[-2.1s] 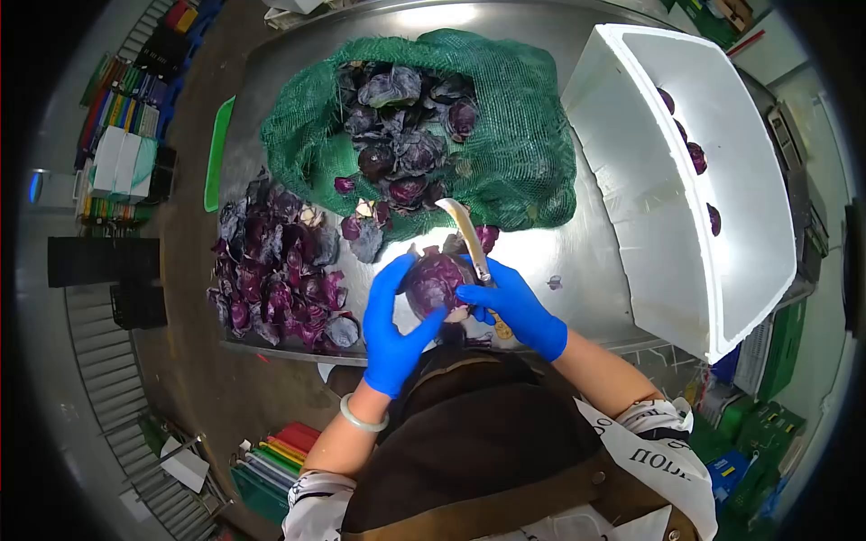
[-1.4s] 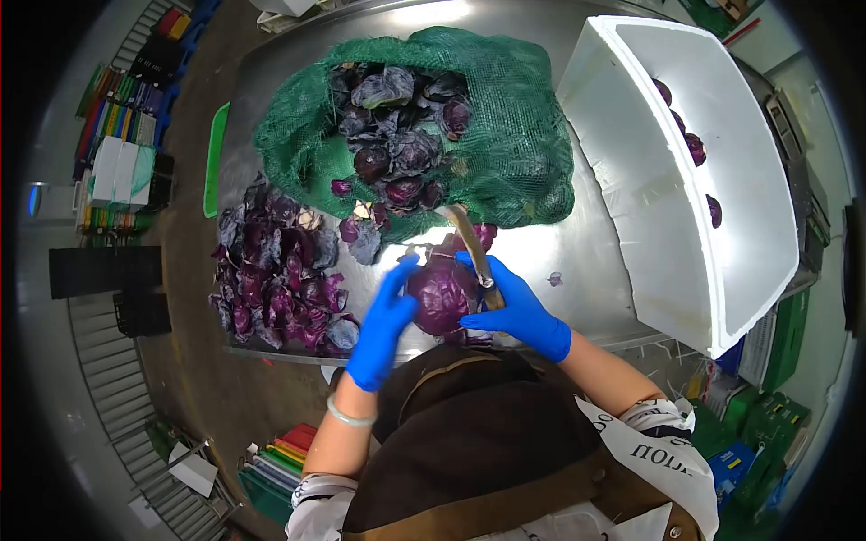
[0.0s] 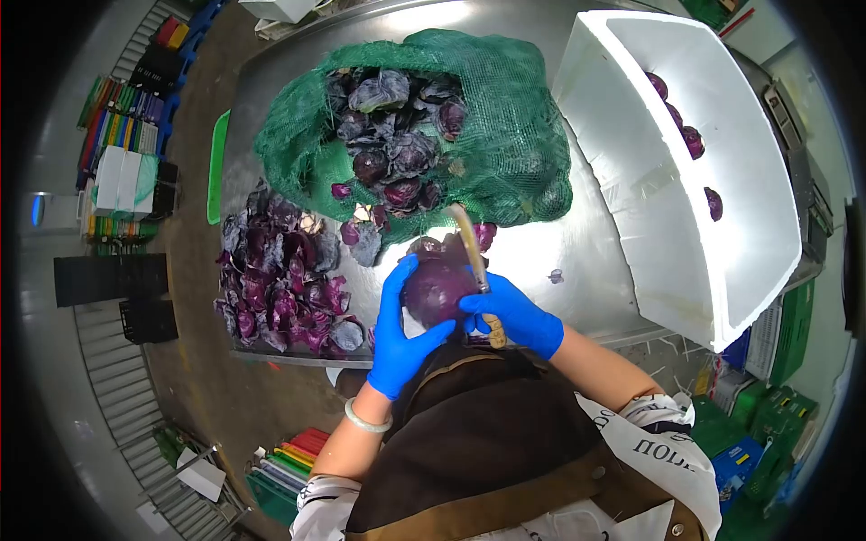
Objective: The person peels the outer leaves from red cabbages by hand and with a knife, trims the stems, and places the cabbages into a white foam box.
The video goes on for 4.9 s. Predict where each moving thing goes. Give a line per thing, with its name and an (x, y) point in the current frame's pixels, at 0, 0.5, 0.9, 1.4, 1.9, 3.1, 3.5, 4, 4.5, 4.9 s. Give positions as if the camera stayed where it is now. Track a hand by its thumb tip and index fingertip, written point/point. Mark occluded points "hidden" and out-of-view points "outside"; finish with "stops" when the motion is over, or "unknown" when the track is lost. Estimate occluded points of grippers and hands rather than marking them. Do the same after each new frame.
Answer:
curved knife with wooden handle: (478, 270) (496, 275) (501, 280) (697, 196) (744, 176) (520, 248) (510, 226) (493, 193) (481, 279) (449, 360)
red cabbage: (438, 292) (458, 287) (459, 305) (652, 200) hidden hidden hidden hidden hidden hidden
red cabbage: (451, 116) (451, 116) (451, 116) (451, 116) (451, 116) (451, 116) (453, 112) (415, 150) (439, 327) (452, 367)
bunch of loose cabbage leaves: (411, 153) (411, 153) (411, 153) (411, 153) (416, 146) (311, 260) (327, 286) stops
left hand: (451, 324)/(412, 261) (430, 317)/(427, 296) (392, 282)/(372, 251) (450, 264)/(459, 241) (416, 157)/(409, 131) (340, 260)/(320, 228) (462, 128)/(447, 95) (407, 149)/(406, 138) (448, 340)/(434, 291) (456, 381)/(447, 340)
right hand: (459, 299)/(452, 289) (480, 285)/(466, 289) (474, 346)/(464, 263) (666, 226)/(668, 218) (732, 200)/(741, 185) (517, 271)/(515, 253) (503, 257)/(499, 238) (474, 216)/(478, 176) (474, 292)/(465, 255) (489, 346)/(459, 322)

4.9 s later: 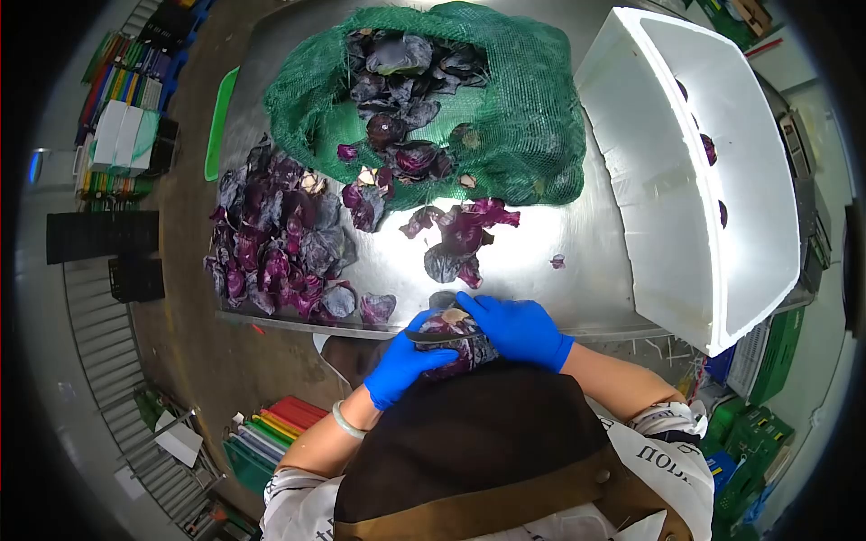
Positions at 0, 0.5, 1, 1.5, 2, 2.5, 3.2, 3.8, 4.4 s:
curved knife with wooden handle: (448, 334) (509, 268) (453, 240) (436, 260) (420, 279) (454, 226) (415, 298) (468, 203) (486, 206)
red cabbage: (451, 341) (407, 322) (409, 276) (420, 281) (429, 304) (417, 283) (425, 303) (421, 293) (401, 285)
left hand: (454, 356)/(448, 313) (434, 335)/(391, 286) (421, 302)/(389, 253) (423, 308)/(411, 255) (437, 310)/(427, 273) (429, 309)/(392, 236) (433, 308)/(422, 275) (422, 314)/(403, 244) (381, 307)/(384, 252)
right hand: (491, 324)/(462, 295) (520, 282)/(509, 263) (458, 278)/(454, 244) (469, 276)/(453, 247) (465, 297)/(438, 273) (454, 273)/(452, 227) (456, 304)/(421, 282) (474, 226)/(481, 209) (483, 236)/(488, 216)

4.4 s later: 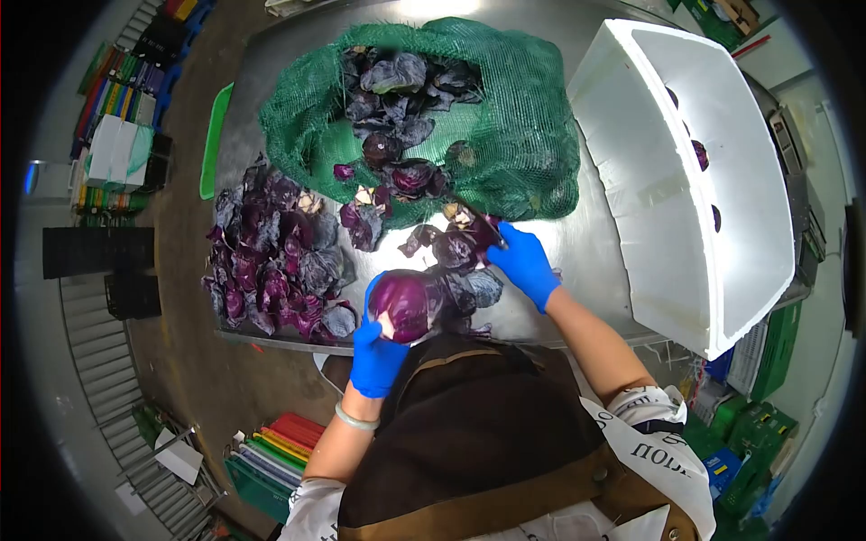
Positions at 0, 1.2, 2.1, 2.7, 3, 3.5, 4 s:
curved knife with wooden handle: (484, 225) (457, 248) (454, 284) (463, 280) (467, 258) (432, 293) (429, 291)
red cabbage: (403, 306) (407, 315) (424, 292) (416, 291) (448, 312) (433, 302) (433, 305)
left hand: (385, 329)/(386, 274) (388, 340)/(387, 269) (434, 321)/(403, 251) (399, 292)/(419, 273) (445, 345)/(443, 276) (436, 316)/(427, 272) (441, 317)/(428, 276)
right hand: (482, 254)/(487, 234) (465, 273)/(470, 253) (463, 313)/(463, 266) (450, 325)/(443, 257) (461, 290)/(461, 275) (477, 316)/(451, 276) (479, 318)/(450, 277)

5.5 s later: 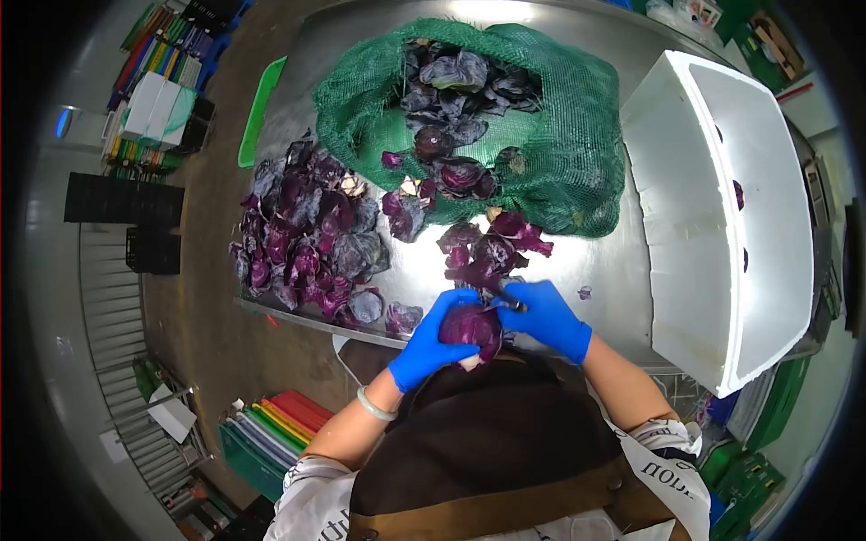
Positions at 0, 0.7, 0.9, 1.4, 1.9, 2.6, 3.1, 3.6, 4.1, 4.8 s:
curved knife with wooden handle: (497, 292) (522, 252) (463, 326) (488, 271) (486, 287) (521, 233) (523, 247) (560, 255) (780, 260) (655, 211)
red cabbage: (470, 334) (463, 334) (464, 325) (454, 290) (452, 307) (447, 316) (425, 291) (512, 284) (762, 275) hidden
left hand: (478, 352)/(472, 295) (468, 351)/(458, 278) (473, 344)/(468, 289) (442, 313)/(439, 243) (456, 323)/(439, 268) (457, 354)/(411, 246) (397, 300)/(414, 244) (458, 272)/(500, 300) (468, 163)/(471, 154) (445, 164)/(454, 139)
right hand: (498, 309)/(492, 298) (510, 273)/(515, 249) (485, 333)/(473, 297) (482, 307)/(486, 279) (496, 305)/(494, 289) (519, 264)/(522, 253) (504, 268)/(510, 255) (540, 298)/(525, 264) (761, 277)/(772, 279) (642, 240)/(651, 209)

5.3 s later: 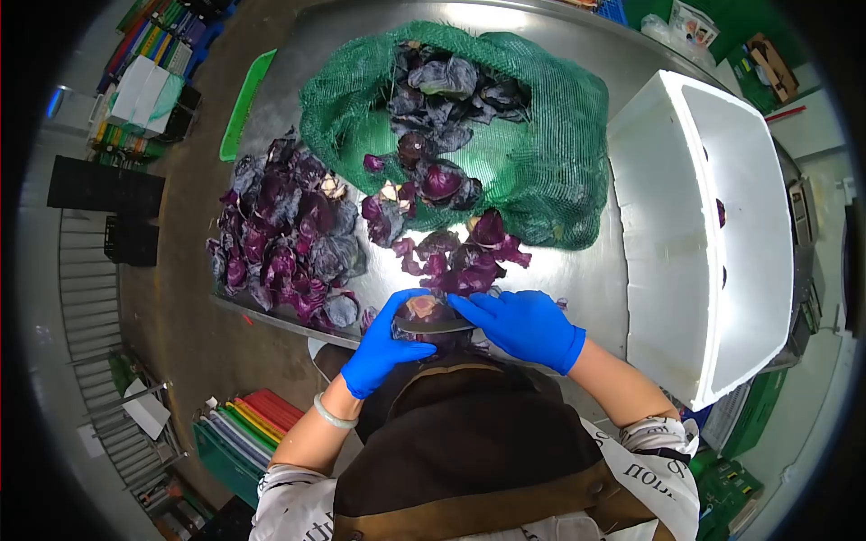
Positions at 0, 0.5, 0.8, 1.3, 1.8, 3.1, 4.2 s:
curved knife with wooden handle: (441, 326) (508, 299) (464, 272) (454, 276) (423, 274) (336, 338) hidden
red cabbage: (426, 319) (398, 337) (421, 306) (424, 317) (375, 328) (344, 396) (289, 411)
left hand: (433, 352)/(427, 294) (427, 360)/(395, 294) (439, 333)/(408, 264) (443, 342)/(414, 281) (406, 342)/(376, 282) (373, 371)/(349, 343) (333, 395)/(306, 355)
right hand: (490, 327)/(455, 293) (520, 310)/(508, 284) (445, 315)/(449, 278) (454, 295)/(451, 276) (419, 327)/(419, 279) (350, 356)/(349, 332) (380, 353)/(355, 341)

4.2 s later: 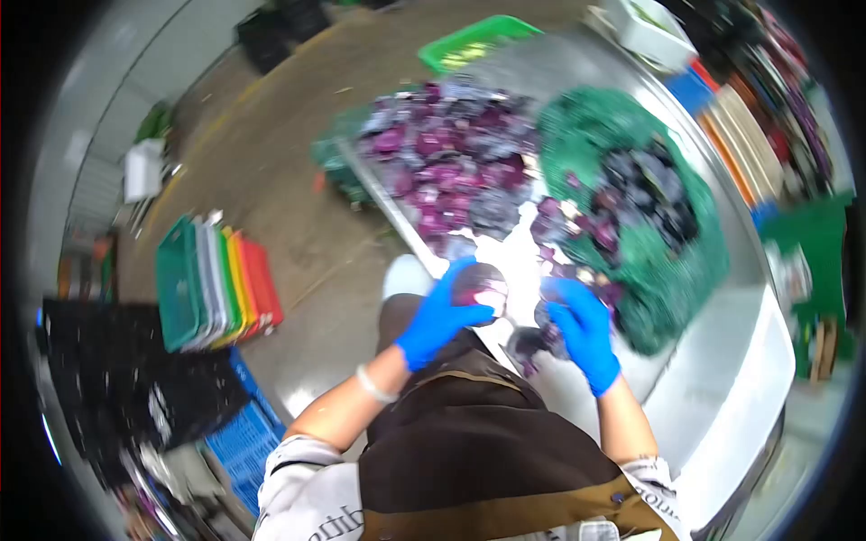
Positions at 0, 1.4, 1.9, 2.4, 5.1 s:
red cabbage: (479, 292) (578, 323) hidden hidden hidden
left hand: (491, 310)/(478, 261) (577, 322)/(588, 287) unknown
right hand: (554, 310)/(549, 286) (595, 341)/(587, 328) unknown

